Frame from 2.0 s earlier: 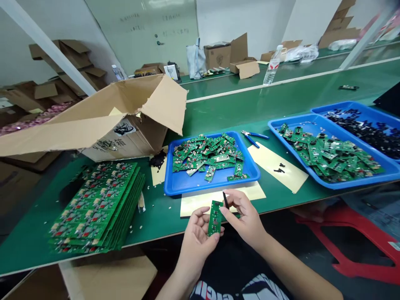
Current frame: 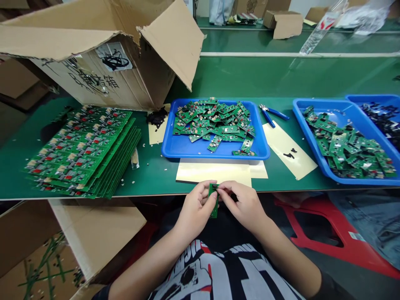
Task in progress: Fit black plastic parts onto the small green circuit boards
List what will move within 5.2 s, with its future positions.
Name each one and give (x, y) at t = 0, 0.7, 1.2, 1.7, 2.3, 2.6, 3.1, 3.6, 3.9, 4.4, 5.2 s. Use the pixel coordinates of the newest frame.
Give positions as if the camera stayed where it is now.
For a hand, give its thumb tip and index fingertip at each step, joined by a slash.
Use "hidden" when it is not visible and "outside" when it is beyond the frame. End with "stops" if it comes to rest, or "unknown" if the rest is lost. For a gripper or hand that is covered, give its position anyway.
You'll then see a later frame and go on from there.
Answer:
small green circuit board: (213, 201) (213, 201) (215, 193) (217, 198) (219, 192) (222, 185) (215, 184) (212, 185) (218, 186) (219, 188) (216, 187)
thin black strip: (219, 190) (220, 188) (224, 187) (225, 188) (231, 179) (233, 182) (222, 189) (223, 184) (224, 190) (222, 188) (215, 183)
left hand: (219, 194)/(218, 185) (214, 189)/(218, 184) (215, 188)/(218, 190) (219, 195)/(216, 203) (220, 192)/(223, 201) (217, 190)/(226, 179) (217, 189)/(219, 175) (217, 192)/(216, 177) (219, 193)/(223, 179) (220, 197)/(222, 177) (211, 189)/(227, 174)
right hand: (221, 191)/(218, 192) (220, 190)/(217, 192) (225, 188)/(220, 184) (229, 191)/(224, 196) (256, 172)/(247, 167) (243, 187)/(226, 180) (230, 197)/(224, 196) (237, 213)/(230, 175) (227, 193)/(220, 188) (229, 188)/(225, 193) (227, 182)/(221, 181)

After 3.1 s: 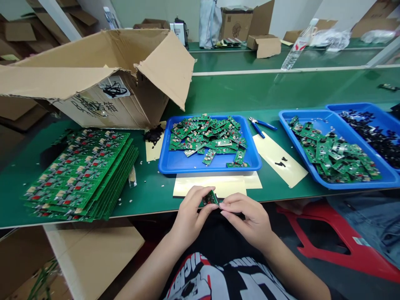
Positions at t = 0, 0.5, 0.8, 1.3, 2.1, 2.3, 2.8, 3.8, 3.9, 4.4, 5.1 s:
small green circuit board: (211, 199) (208, 201) (213, 202) (214, 204) (211, 204) (210, 211) (210, 216) (219, 202) (219, 202) (217, 202) (221, 200)
thin black strip: (218, 204) (218, 199) (219, 205) (217, 204) (210, 200) (211, 199) (216, 206) (221, 200) (221, 201) (221, 202) (224, 199)
left hand: (213, 204)/(215, 190) (213, 208)/(212, 193) (215, 209)/(217, 196) (216, 213)/(216, 193) (206, 206)/(221, 190) (206, 203)/(222, 201) (216, 207)/(213, 230) (209, 199)/(218, 195) (209, 200)/(218, 196) (218, 207)/(218, 195) (213, 199)/(217, 194)
right hand: (226, 213)/(219, 212) (232, 228)/(225, 191) (222, 209)/(216, 204) (224, 204)/(220, 209) (221, 198)/(215, 198) (223, 198)/(217, 198) (222, 202)/(218, 202) (229, 201)/(216, 196) (227, 204)/(216, 195) (224, 206)/(220, 197) (231, 209)/(225, 194)

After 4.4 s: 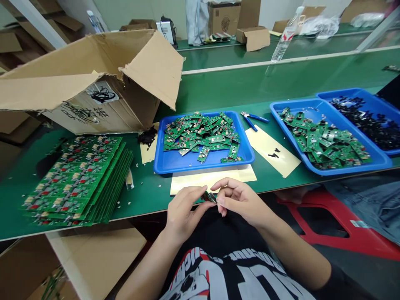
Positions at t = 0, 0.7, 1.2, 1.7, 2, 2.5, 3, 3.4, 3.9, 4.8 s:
thin black strip: (213, 197) (216, 194) (217, 194) (214, 193) (212, 194) (212, 196) (212, 190) (211, 184) (212, 189) hidden
left hand: (212, 202)/(210, 190) (206, 195)/(209, 190) (207, 195)/(211, 189) (211, 197)/(209, 186) (211, 197)/(209, 187) (211, 199)/(211, 188) (210, 196)/(211, 178) (210, 192)/(211, 178) (211, 189)/(212, 180) (209, 188)/(207, 185)
right hand: (216, 200)/(213, 192) (223, 203)/(216, 189) (226, 198)/(218, 185) (220, 202)/(211, 188) (216, 200)/(210, 189) (215, 202)/(212, 193) (215, 189)/(213, 193) (216, 188)/(214, 186) (217, 189)/(214, 192) (220, 195)/(221, 165)

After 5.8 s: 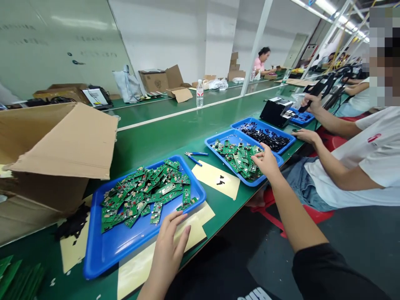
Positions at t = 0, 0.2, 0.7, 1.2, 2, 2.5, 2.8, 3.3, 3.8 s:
left hand: (185, 228)/(187, 217) (189, 226)/(191, 216) (214, 199)/(216, 189) (221, 192)/(222, 189) (144, 274)/(147, 264) outside/(126, 291) outside (127, 298)/(124, 283) (131, 296)/(131, 272)
right hand: (252, 156)/(261, 143) (254, 158)/(261, 146) (223, 193)/(222, 181) (225, 183)/(225, 186) (185, 246)/(182, 246) (152, 298)/outside outside outside outside

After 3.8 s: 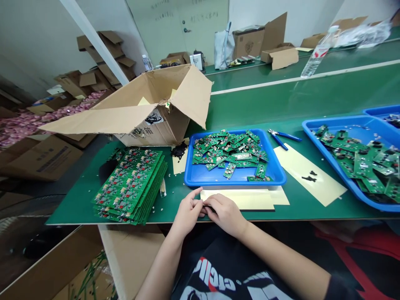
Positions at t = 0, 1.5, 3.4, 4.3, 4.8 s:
thin black strip: (205, 207) (211, 209) outside (317, 205) (272, 188)
small green circuit board: hidden hidden hidden (244, 158) (262, 202)
left hand: (205, 201)/(204, 190) (198, 203)/(202, 196) (241, 197)/(241, 198) (246, 162)/(243, 162) (267, 187)/(268, 180)
right hand: (208, 206)/(204, 208) (222, 203)/(221, 205) outside (323, 204)/(317, 203) (284, 195)/(274, 172)

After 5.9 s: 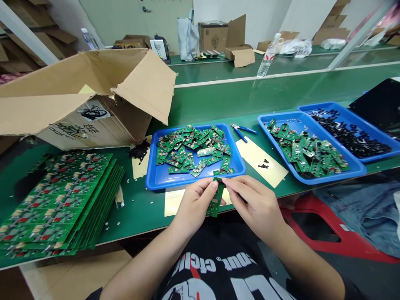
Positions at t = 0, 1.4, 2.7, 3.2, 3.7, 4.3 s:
thin black strip: (221, 181) (227, 206) (215, 199) (213, 196) (215, 196) (211, 187)
small green circuit board: (216, 197) (219, 196) (210, 191) (205, 183) (210, 187) (211, 193)
left hand: (221, 182)/(227, 187) (215, 203)/(221, 187) (208, 202)/(208, 184) (208, 192)/(208, 182) (209, 198)/(213, 180) (207, 193)/(221, 179)

